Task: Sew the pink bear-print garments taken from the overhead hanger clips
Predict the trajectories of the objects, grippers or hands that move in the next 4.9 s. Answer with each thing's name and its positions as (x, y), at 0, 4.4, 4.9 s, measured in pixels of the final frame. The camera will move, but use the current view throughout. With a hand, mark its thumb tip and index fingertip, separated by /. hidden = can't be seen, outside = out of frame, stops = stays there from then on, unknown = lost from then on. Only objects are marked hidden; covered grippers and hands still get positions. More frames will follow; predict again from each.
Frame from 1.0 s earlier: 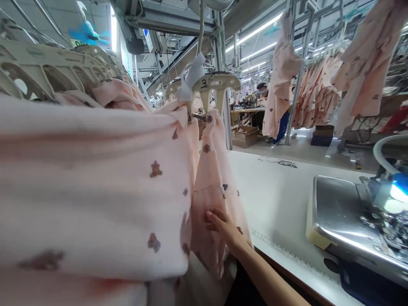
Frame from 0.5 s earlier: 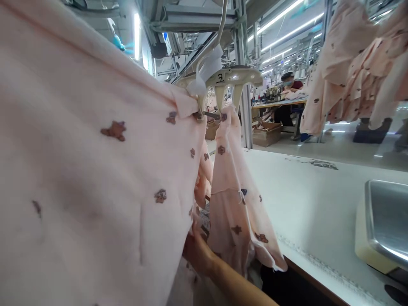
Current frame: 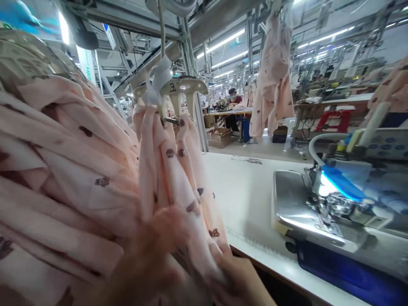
pink bear-print garment: (178, 191) (193, 192) (215, 189)
right hand: (205, 276)/(211, 284) (312, 236)/(290, 232) (330, 242)/(343, 249)

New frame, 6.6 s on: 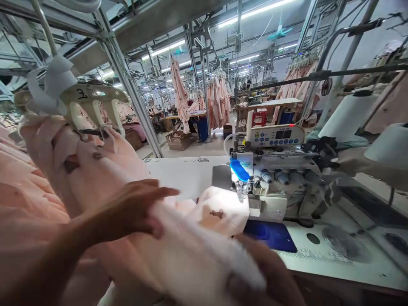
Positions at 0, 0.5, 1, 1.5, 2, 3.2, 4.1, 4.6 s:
pink bear-print garment: (140, 221) (148, 203) (145, 190) (156, 191) (160, 188) (166, 190) (162, 195) (162, 193)
right hand: (218, 264)/(223, 273) (224, 202)/(220, 203) (239, 208)/(234, 211) (238, 217)/(234, 222) (244, 215)/(243, 217) (242, 214)/(245, 198) (236, 239)/(231, 243) (244, 250)/(244, 267)

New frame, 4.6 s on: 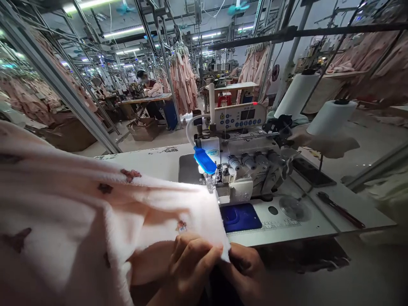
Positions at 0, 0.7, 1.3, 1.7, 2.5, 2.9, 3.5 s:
pink bear-print garment: (96, 217) (72, 240) (61, 258) (60, 239) (99, 216) (95, 213) (106, 206)
left hand: (211, 261)/(221, 249) (202, 258)/(209, 245) outside (209, 292)/(215, 271) (210, 211)/(212, 195) (211, 213)/(214, 197) (208, 217)/(212, 196)
right hand: (216, 258)/(217, 274) (228, 241)/(221, 240) (227, 228)/(223, 225) (231, 242)/(224, 249) (237, 243)/(226, 241) (236, 244)/(227, 241) unknown

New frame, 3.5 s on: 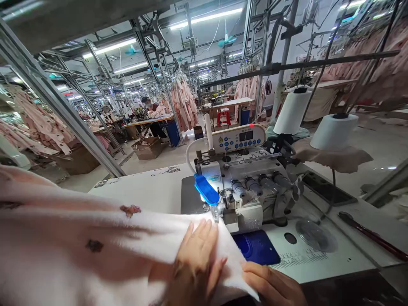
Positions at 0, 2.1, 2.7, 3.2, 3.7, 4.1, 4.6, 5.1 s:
pink bear-print garment: (102, 251) (66, 248) (45, 303) outside outside outside outside outside
left hand: (216, 256)/(218, 229) (197, 199)/(206, 192) (141, 173)/(147, 173) (64, 125)/(80, 140) (184, 171)/(190, 181) (167, 276)/(165, 193) outside/(19, 271) (46, 211)/(57, 200)

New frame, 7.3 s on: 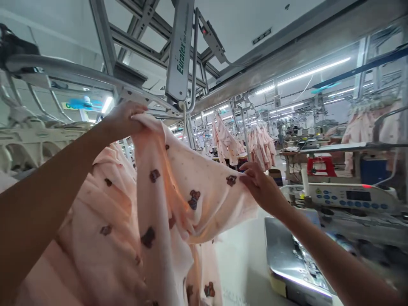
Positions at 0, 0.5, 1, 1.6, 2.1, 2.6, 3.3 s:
pink bear-print garment: (178, 200) (166, 211) (170, 225) (201, 232) (212, 239) (230, 276) (219, 249)
right hand: (242, 179)/(238, 175) (211, 199)/(213, 195) unknown

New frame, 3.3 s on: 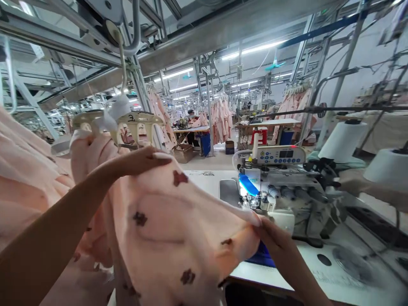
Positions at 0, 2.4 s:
pink bear-print garment: (172, 225) (188, 197)
left hand: (170, 160)/(161, 170) (177, 60)/(176, 73)
right hand: (254, 224)/(246, 218) (270, 208)/(263, 203)

